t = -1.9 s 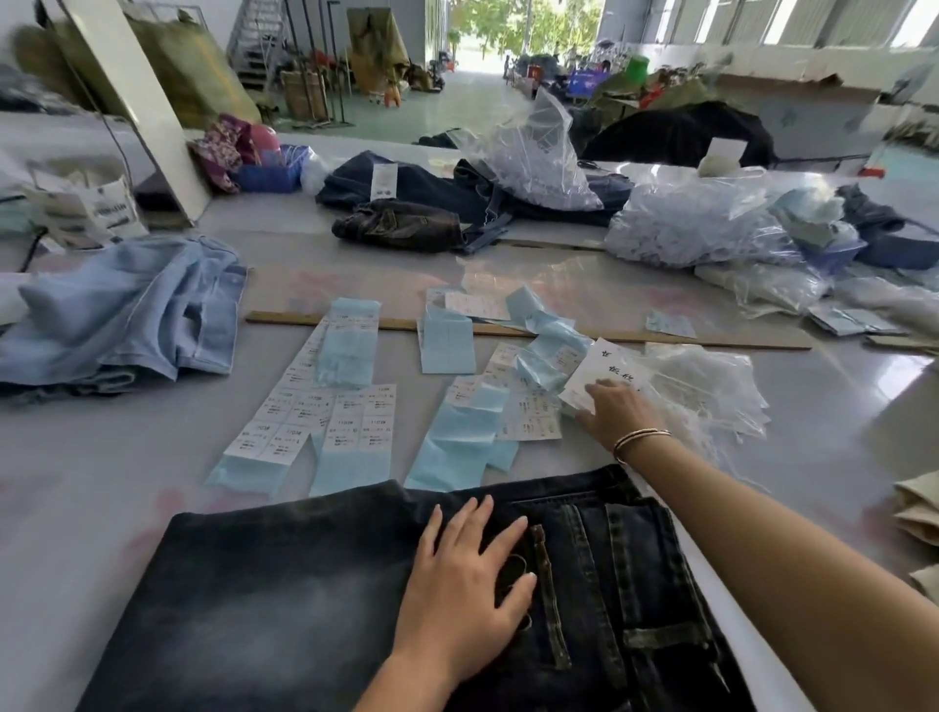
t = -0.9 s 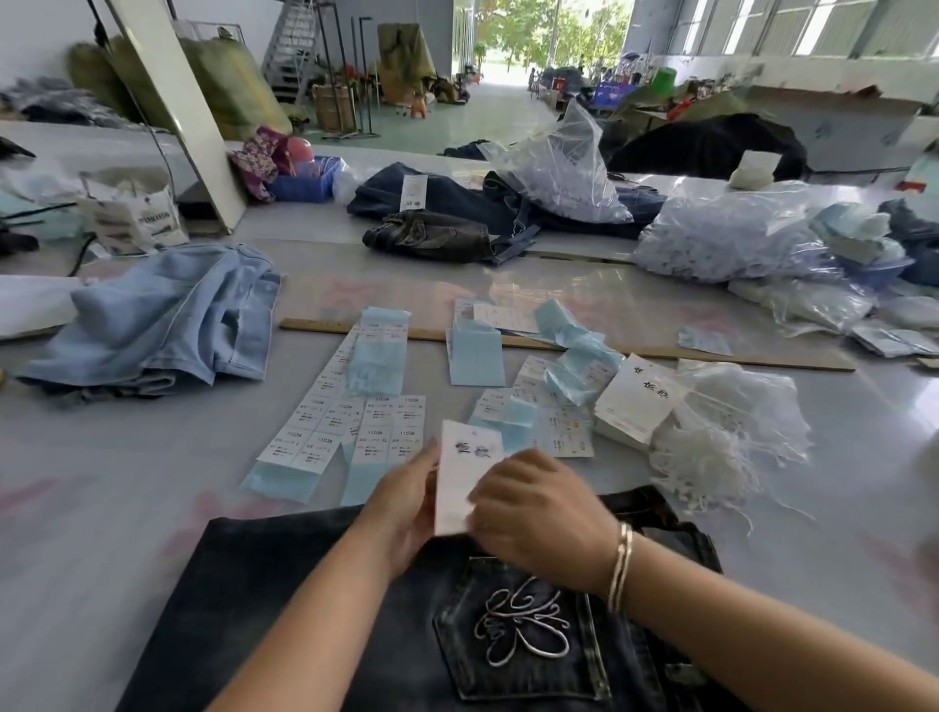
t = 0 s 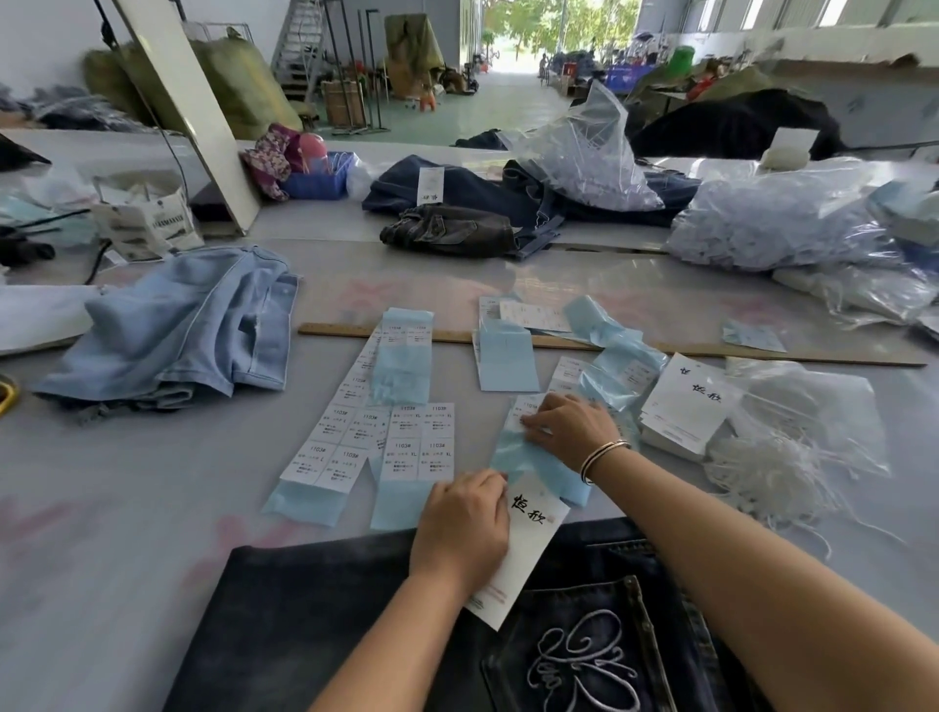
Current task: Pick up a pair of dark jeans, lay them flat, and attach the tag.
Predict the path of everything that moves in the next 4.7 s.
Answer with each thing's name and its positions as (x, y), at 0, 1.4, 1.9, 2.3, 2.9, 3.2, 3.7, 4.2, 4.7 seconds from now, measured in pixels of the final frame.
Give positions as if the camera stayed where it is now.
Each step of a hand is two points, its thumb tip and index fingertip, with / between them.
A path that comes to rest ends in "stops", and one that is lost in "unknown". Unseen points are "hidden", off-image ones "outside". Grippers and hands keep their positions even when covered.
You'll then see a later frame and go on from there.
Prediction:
white paper hang tag: (515, 549) (549, 547) (537, 550) (551, 553) (577, 598) (573, 608) (573, 608) (573, 608) (586, 596)
white tag string: hidden hidden hidden hidden hidden hidden (709, 456) (640, 497) (690, 543)
small white sticker label: (522, 415) (562, 506) (542, 553) (553, 558) (578, 594) (576, 594) (573, 594) (573, 594) (584, 577)
left hand: (504, 486)/(511, 493) (501, 514)/(519, 527) (523, 511)/(519, 511) (545, 517)/(520, 484) (584, 525)/(583, 483) (713, 455)/(681, 464) (647, 423)/(650, 463) (636, 474)/(618, 515) (647, 581)/(603, 537)
right hand: (519, 426)/(520, 418) (593, 519)/(582, 501) (553, 566)/(556, 558) (648, 550)/(638, 564) (713, 464)/(713, 465) (715, 473)/(712, 468) (747, 476)/(731, 449) (647, 466)/(602, 479) (709, 459)/(660, 465)

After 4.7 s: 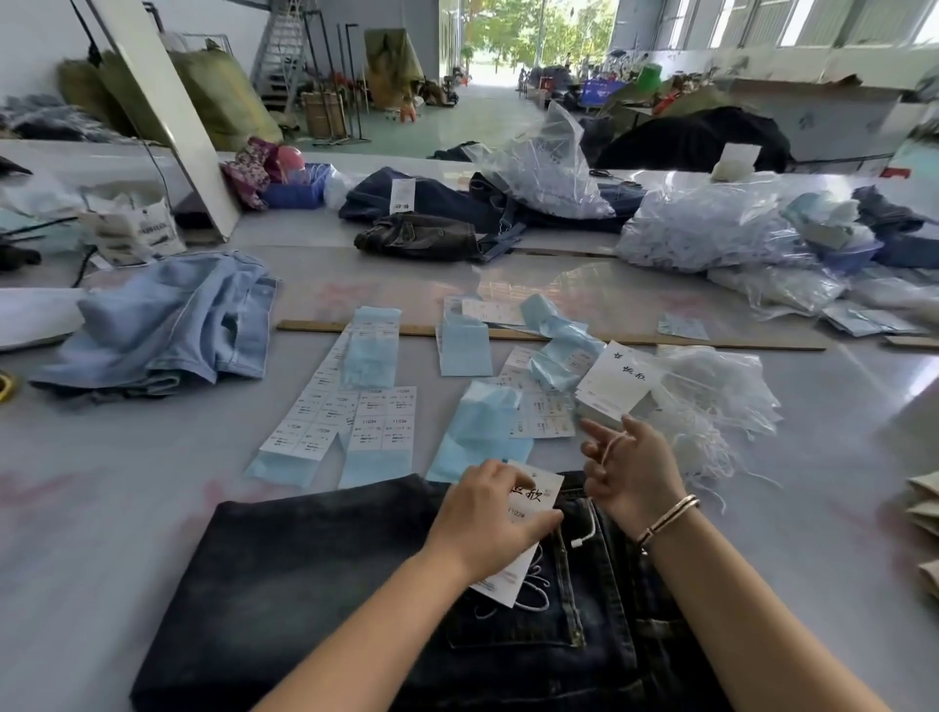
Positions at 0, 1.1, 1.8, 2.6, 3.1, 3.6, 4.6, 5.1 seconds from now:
white paper hang tag: (518, 534) (502, 464) (527, 553) (546, 557) (783, 448) (666, 519) (715, 581) (728, 616)
white tag string: (599, 484) (568, 515) (569, 514) (599, 472) (831, 367) (622, 544) (628, 547) (645, 534)
folded dark jeans: (425, 595) (425, 595) (425, 595) (425, 595) (435, 599) (432, 602) (440, 610) (447, 615)
small white sticker label: (518, 521) hidden hidden (544, 554) (773, 454) hidden hidden hidden
left hand: (560, 513)/(531, 485) (499, 450)/(522, 442) (547, 470)/(561, 463) (590, 427)/(602, 427) (686, 629)/(671, 580) (628, 548)/(629, 557) (577, 517)/(599, 516) (626, 518)/(633, 497)
right hand: (614, 417)/(576, 424) (525, 449)/(516, 483) (536, 459)/(524, 490) (592, 450)/(577, 450) (840, 345)/(834, 341) (631, 560)/(628, 564) (687, 563)/(680, 538) (673, 537)/(664, 503)

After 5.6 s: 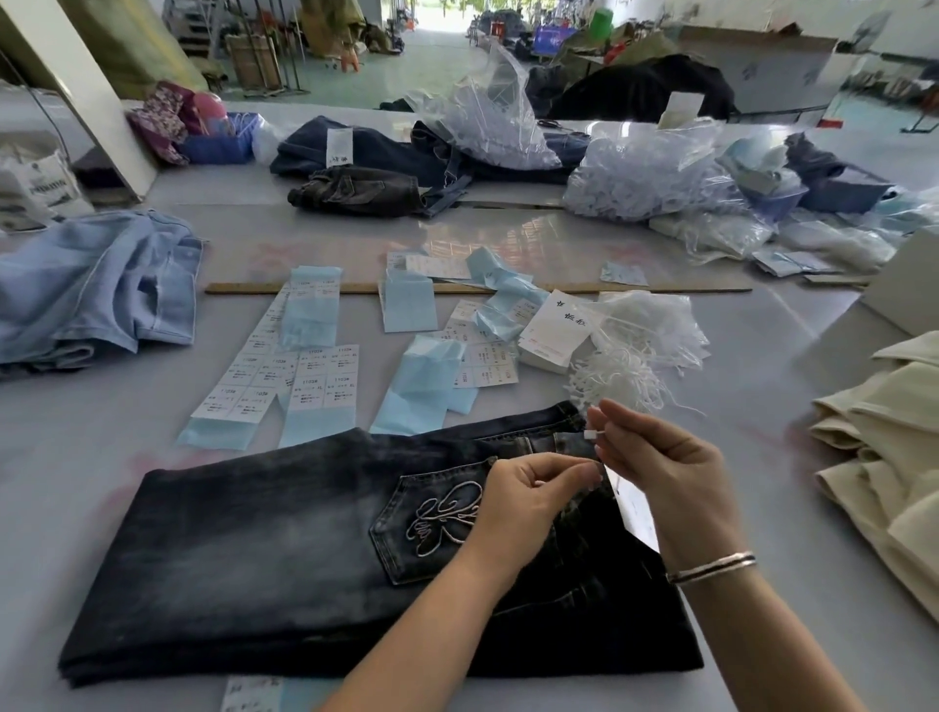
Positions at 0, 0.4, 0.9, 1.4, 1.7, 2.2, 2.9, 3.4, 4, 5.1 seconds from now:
white paper hang tag: (634, 508) (626, 516) (644, 523) (618, 530) (622, 532) (600, 511) (610, 529) (607, 529) stops
white tag string: (596, 454) (586, 469) (591, 474) (599, 471) (594, 477) (596, 466) stops
left hand: (595, 468)/(603, 466) (584, 452)/(596, 463) (574, 447)/(597, 455) (579, 473)/(588, 450) (576, 473)/(578, 458) (582, 461)/(578, 441) (600, 462)/(598, 443) (592, 460)/(595, 445) (594, 463)/(594, 448) (596, 468)/(599, 454)
right hand: (603, 429)/(600, 407) (589, 451)/(579, 423) (597, 456)/(600, 454) (590, 453)/(591, 455) (596, 457)/(585, 453) (601, 460)/(579, 444) (603, 451)/(578, 440) stops

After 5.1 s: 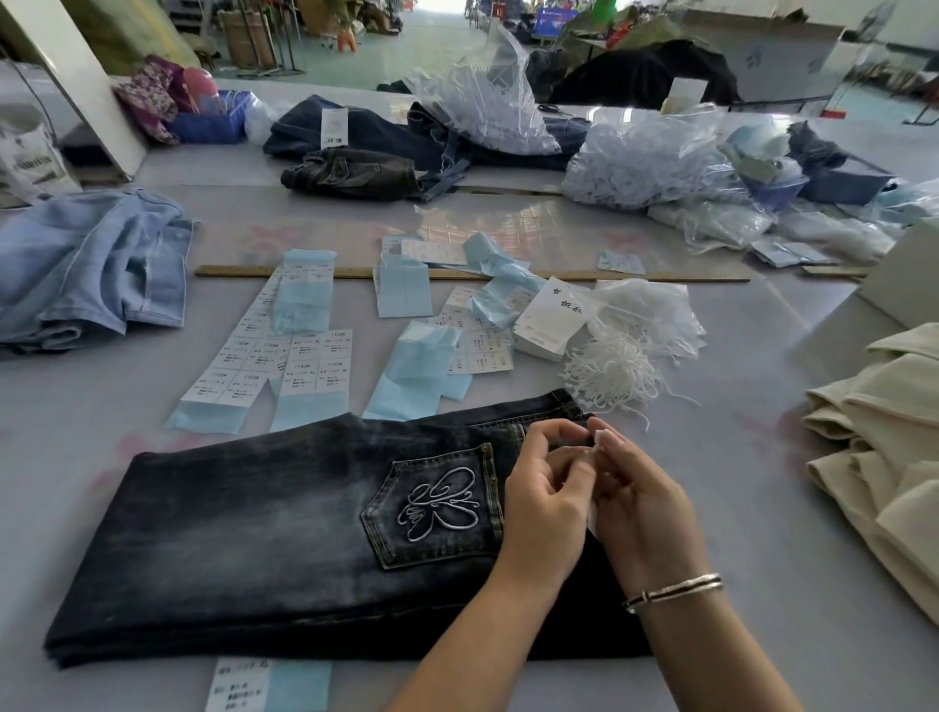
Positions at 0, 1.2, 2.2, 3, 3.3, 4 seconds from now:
white paper hang tag: (593, 517) (599, 514) (610, 513) (610, 512) (610, 513) (654, 573)
white tag string: (594, 451) (588, 454) (582, 450) (579, 451) stops
left hand: (590, 455)/(592, 441) (580, 454)/(582, 440) (574, 452)/(581, 438) (566, 458)/(580, 443) (570, 457)/(582, 442) (569, 463)/(564, 443)
right hand: (595, 440)/(579, 425) (587, 443)/(573, 435) (590, 447)/(580, 453) (587, 447)/(578, 451) (582, 452)/(571, 454) (579, 460)/(578, 466)

